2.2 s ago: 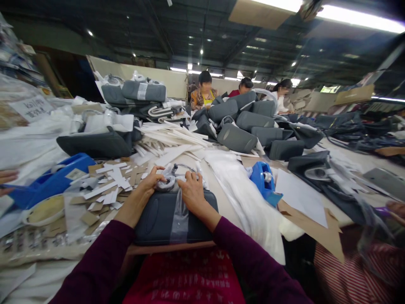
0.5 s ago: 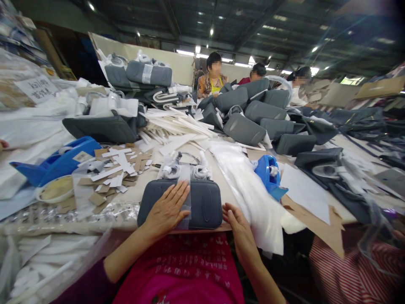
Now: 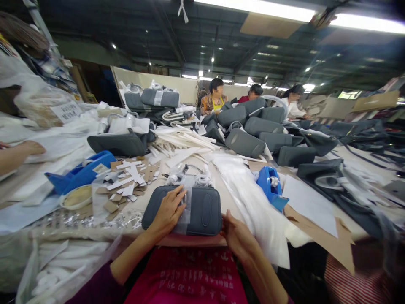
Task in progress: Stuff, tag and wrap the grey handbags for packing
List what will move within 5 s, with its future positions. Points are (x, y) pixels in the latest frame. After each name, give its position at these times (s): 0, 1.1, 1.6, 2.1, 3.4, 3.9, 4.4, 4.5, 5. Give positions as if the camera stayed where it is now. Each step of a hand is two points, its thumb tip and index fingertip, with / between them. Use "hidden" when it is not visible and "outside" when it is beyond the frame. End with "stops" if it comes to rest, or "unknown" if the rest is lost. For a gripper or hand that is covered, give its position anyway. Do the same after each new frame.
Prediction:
grey handbag with clear band: (184, 209) (180, 210) (187, 222) (184, 226) (182, 221) (184, 220) (184, 220) (187, 220) (173, 185)
right hand: (225, 208)/(214, 216) (154, 232)/(154, 212) (203, 200)/(193, 199) (188, 199)/(188, 203) (186, 180)/(182, 181) (198, 177)/(195, 171) (212, 224)/(223, 207) (215, 219)/(224, 205) (188, 202)/(187, 190)

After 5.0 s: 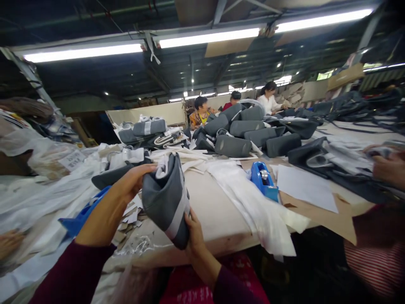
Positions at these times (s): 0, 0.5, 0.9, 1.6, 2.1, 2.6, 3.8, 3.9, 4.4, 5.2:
grey handbag with clear band: (166, 201) (184, 218) (182, 219) (186, 221) (186, 212) (181, 211) (193, 215) (193, 216) (193, 217) (192, 223)
white foam strip: (181, 172) (181, 172) (181, 172) (181, 172) (181, 172) (181, 172) (213, 213) (212, 216) (211, 197) (217, 206)
left hand: (159, 168)/(163, 168) (207, 194)/(206, 191) (187, 190)/(191, 185) (211, 195)/(209, 203) (210, 195)/(206, 198) (211, 200)/(205, 202) (208, 186)/(206, 194) (208, 186)/(205, 194) (206, 186)/(205, 194) (214, 193)/(212, 200)
right hand: (184, 214)/(183, 204) (150, 280)/(146, 290) (216, 211)/(219, 200) (209, 214)/(212, 209) (199, 206)/(210, 191) (200, 170)/(192, 168) (216, 203)/(212, 187) (212, 204)/(208, 189) (218, 201)/(213, 193) (212, 215)/(211, 211)

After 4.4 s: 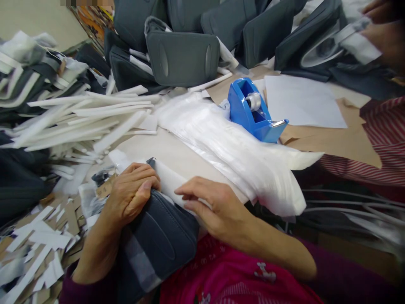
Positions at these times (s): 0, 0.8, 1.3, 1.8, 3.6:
grey handbag with clear band: (154, 236) (159, 238) (162, 237) (162, 235) (112, 293)
white foam strip: (174, 186) (193, 187) (186, 195) (186, 195) hidden
left hand: (151, 183)/(158, 196) (176, 182)/(178, 192) (172, 184)/(173, 194) (172, 183)/(181, 181) (37, 209)/(66, 179)
right hand: (186, 207)/(171, 195) (185, 233)/(181, 223) (186, 196)/(175, 177) (195, 194)/(177, 179) unknown

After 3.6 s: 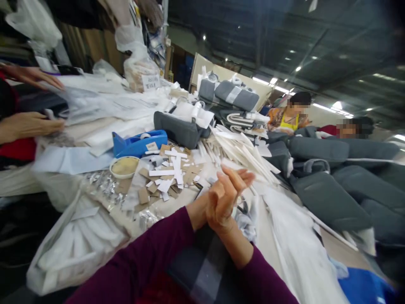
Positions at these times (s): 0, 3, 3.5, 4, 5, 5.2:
grey handbag with clear band: (212, 262) (234, 217) hidden hidden (204, 255) (205, 259)
white foam strip: hidden hidden hidden (237, 133) (158, 249) (159, 249)

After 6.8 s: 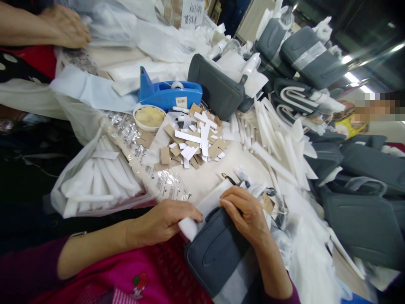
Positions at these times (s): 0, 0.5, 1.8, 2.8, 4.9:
grey handbag with clear band: (227, 255) (231, 264) (228, 253) (237, 267) hidden
white foam strip: (204, 208) (214, 205) (223, 189) hidden hidden
left hand: (194, 225)/(205, 225) (210, 219)/(210, 218) (223, 196)/(228, 183) (228, 203)/(227, 198) unknown
right hand: (223, 200)/(222, 209) (230, 208)/(225, 199) (220, 208)/(222, 217) (222, 208)/(222, 214) unknown

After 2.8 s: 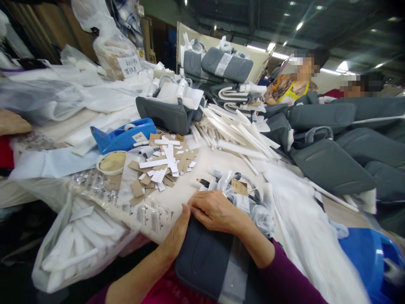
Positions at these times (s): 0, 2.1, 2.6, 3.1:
grey handbag with clear band: (218, 258) hidden hidden (241, 23)

